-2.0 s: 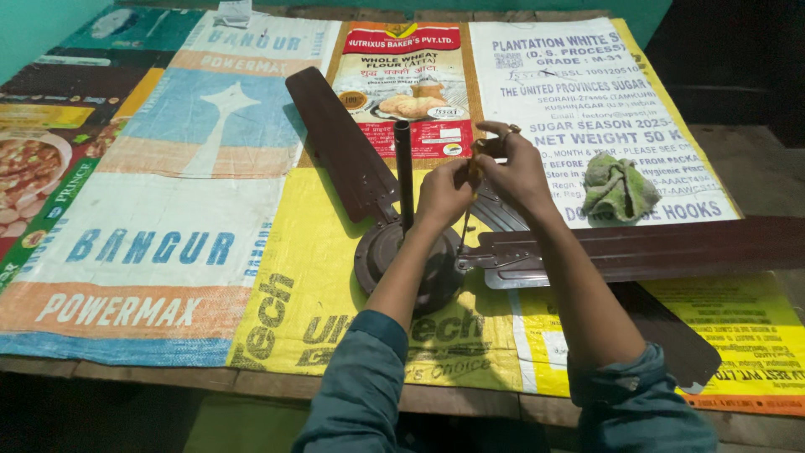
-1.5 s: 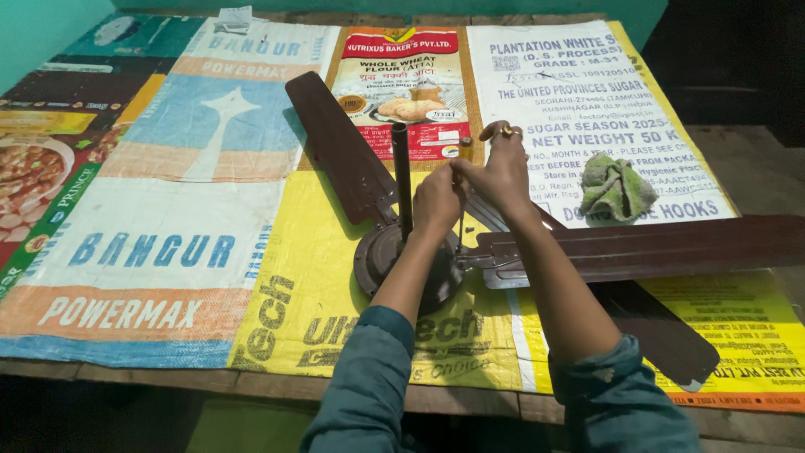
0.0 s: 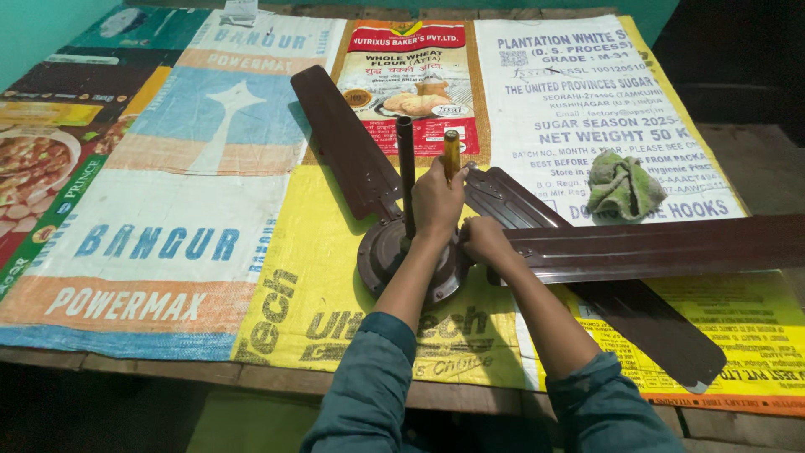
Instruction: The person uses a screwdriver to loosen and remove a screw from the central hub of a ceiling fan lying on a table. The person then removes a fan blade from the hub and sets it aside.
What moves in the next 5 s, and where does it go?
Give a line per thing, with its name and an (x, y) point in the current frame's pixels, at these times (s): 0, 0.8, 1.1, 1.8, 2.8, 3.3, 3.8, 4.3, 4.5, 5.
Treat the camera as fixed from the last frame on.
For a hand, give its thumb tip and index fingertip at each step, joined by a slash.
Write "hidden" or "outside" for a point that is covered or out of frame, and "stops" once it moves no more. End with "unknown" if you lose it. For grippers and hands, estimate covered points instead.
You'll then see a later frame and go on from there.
yellow-handled screwdriver: (452, 170) (456, 162) (459, 164) (472, 175) (468, 189) (469, 188) (474, 201) (471, 206) stops
left hand: (465, 169)/(452, 167) (469, 164)/(454, 159) (470, 167)/(459, 160) (484, 183)/(466, 171) (480, 197)/(463, 177) (481, 198)/(463, 175) (466, 201)/(459, 186) (478, 199)/(476, 187) (472, 202)/(476, 191) (469, 197)/(461, 186)
right hand: (466, 243)/(465, 239) (460, 241)/(464, 243) (482, 227)/(480, 221) (467, 240)/(464, 227) (464, 238)/(470, 228) (463, 239)/(468, 228) (458, 182)/(462, 153) (459, 176)/(481, 163) (458, 179)/(474, 171) (460, 168)/(467, 164)

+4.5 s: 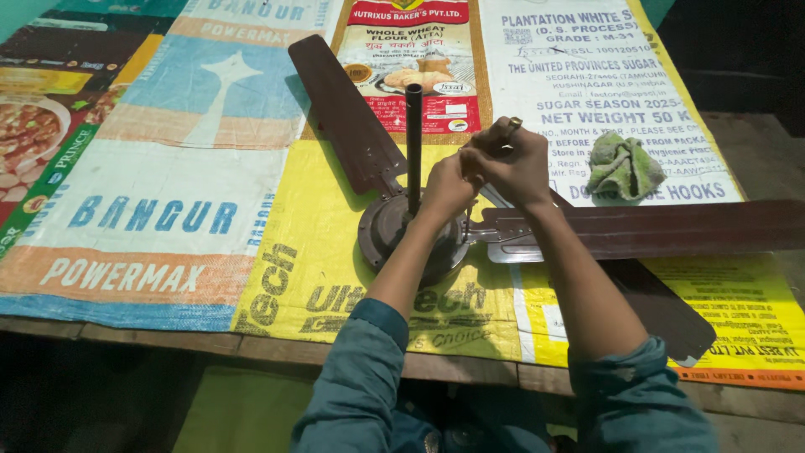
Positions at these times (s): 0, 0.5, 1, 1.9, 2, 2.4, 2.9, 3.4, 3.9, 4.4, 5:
left hand: (477, 178)/(480, 168) (474, 172)/(466, 162) (482, 168)/(472, 153) (489, 158)/(477, 163) (490, 157)/(477, 161) (491, 155)/(479, 164) (494, 174)/(486, 165) (477, 167)/(473, 161) (474, 159)/(472, 156) (479, 170)/(480, 162) (479, 173)/(476, 159)
right hand: (465, 152)/(480, 144) (467, 141)/(474, 138) (469, 141)/(478, 117) (477, 144)/(489, 126) (478, 143)/(488, 125) (476, 143)/(489, 129) (482, 144)/(493, 138) (469, 139)/(479, 125) (473, 145)/(480, 133) (470, 144)/(486, 129) (469, 145)/(478, 129)

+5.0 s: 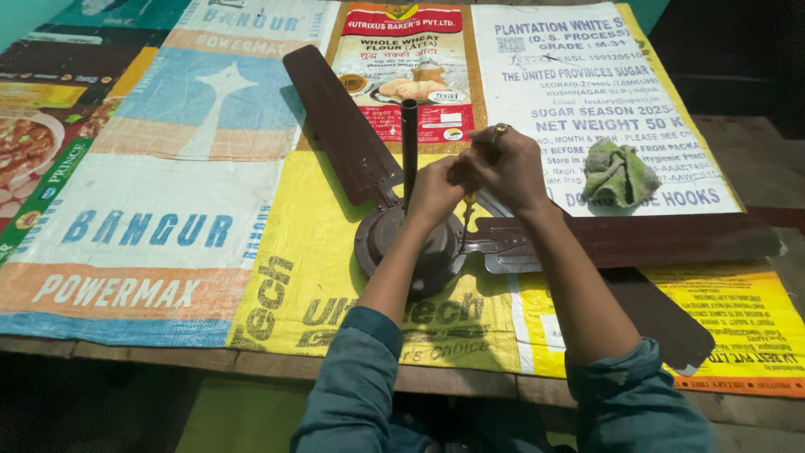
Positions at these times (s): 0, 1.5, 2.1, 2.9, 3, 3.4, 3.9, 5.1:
yellow-handled screwdriver: (472, 189) (474, 184) (489, 181) (489, 181) (487, 181) (489, 181) (482, 184) (469, 183)
left hand: (476, 179)/(472, 166) (484, 182)/(476, 173) (489, 180)/(488, 175) (487, 182)/(488, 173) (485, 183)/(485, 171) (488, 179)/(487, 170) (482, 186)/(481, 173) (479, 183)/(469, 170)
right hand: (466, 152)/(474, 135) (471, 155)/(473, 137) (479, 147)/(503, 142) (479, 149)/(503, 144) (480, 149)/(502, 144) (480, 147)/(505, 142) (474, 150)/(493, 143) (469, 142)/(472, 124)

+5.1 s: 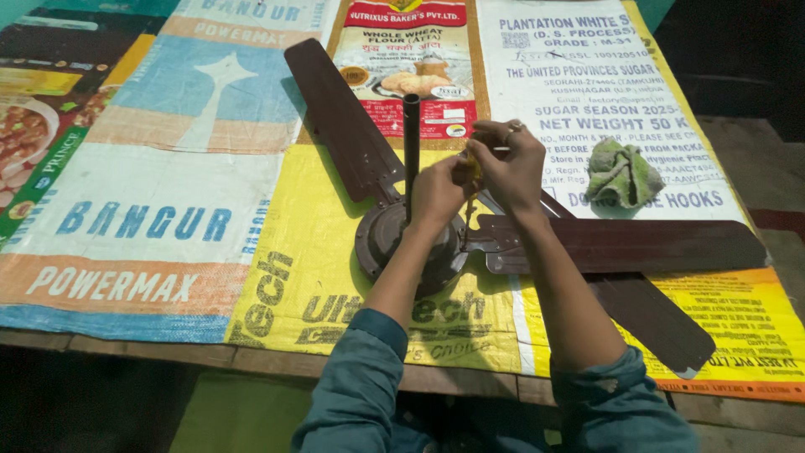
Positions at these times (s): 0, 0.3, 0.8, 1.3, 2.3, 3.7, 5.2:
left hand: (482, 183)/(472, 170) (480, 176)/(474, 164) (478, 170)/(469, 158) (474, 169)/(464, 156) (470, 169)/(471, 150) (476, 173)/(469, 163) (478, 170)/(480, 156)
right hand: (473, 142)/(477, 123) (466, 146)/(474, 136) (468, 144)/(476, 132) (474, 138)/(478, 132) (468, 143)/(477, 133) (470, 144)/(478, 130) (482, 144)/(503, 112)

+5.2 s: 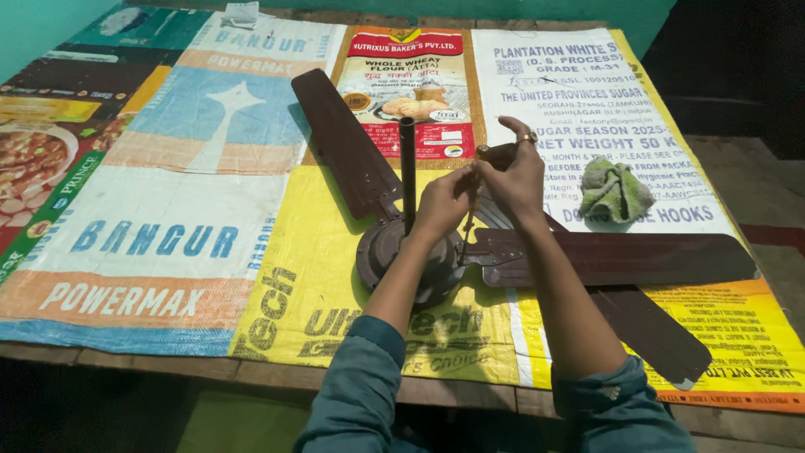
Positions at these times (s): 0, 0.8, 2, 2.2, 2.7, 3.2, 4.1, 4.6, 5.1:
yellow-handled screwdriver: (474, 198) (474, 198) (465, 194) (464, 188) (458, 177) (460, 175) (456, 157) (449, 154) (466, 160)
left hand: (476, 185)/(478, 172) (481, 187)/(478, 177) (469, 182)/(453, 174) (471, 184)/(455, 173) (475, 173)/(451, 164) (476, 172)/(456, 162) (469, 159)/(459, 141) (467, 154)/(448, 137) (479, 161)/(463, 142)
right hand: (478, 160)/(498, 130) (475, 167)/(487, 126) (466, 181)/(468, 159) (476, 187)/(473, 180) (467, 257)/(470, 248) (477, 223)/(479, 218) (510, 178)/(518, 192) (512, 173)/(522, 182) (516, 233)/(538, 200)

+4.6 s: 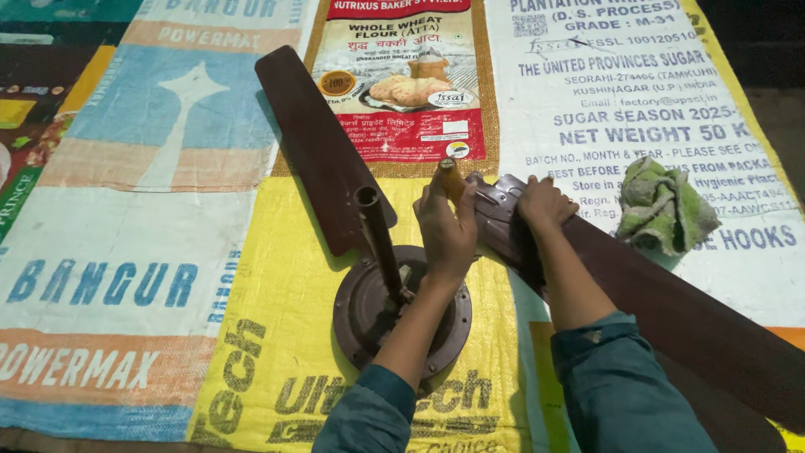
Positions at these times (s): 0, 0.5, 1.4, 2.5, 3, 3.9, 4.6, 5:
yellow-handled screwdriver: (450, 186) (474, 192) (448, 206) (412, 205) (410, 208) (397, 205) (341, 218) (294, 229)
brown fan blade: (654, 293) (666, 307) (630, 349) stops
ceiling fan hub with downrod and attached blade: (400, 310) (400, 310) (414, 306) (402, 306) (392, 304) (377, 294) (376, 298) (380, 282)
left hand: (474, 187)/(449, 164) (491, 194)/(469, 168) (473, 208)/(447, 174) (411, 222)/(409, 213) (414, 226)/(411, 195) (395, 213)/(390, 208) (409, 223)/(384, 206) (314, 210)/(311, 208)
right hand: (533, 178)/(545, 186) (538, 258)/(564, 212) (435, 275)/(434, 245) (414, 234)/(418, 226) (438, 250)/(438, 248) (459, 241)/(473, 233) (462, 261)/(472, 253) (454, 271)/(467, 256)

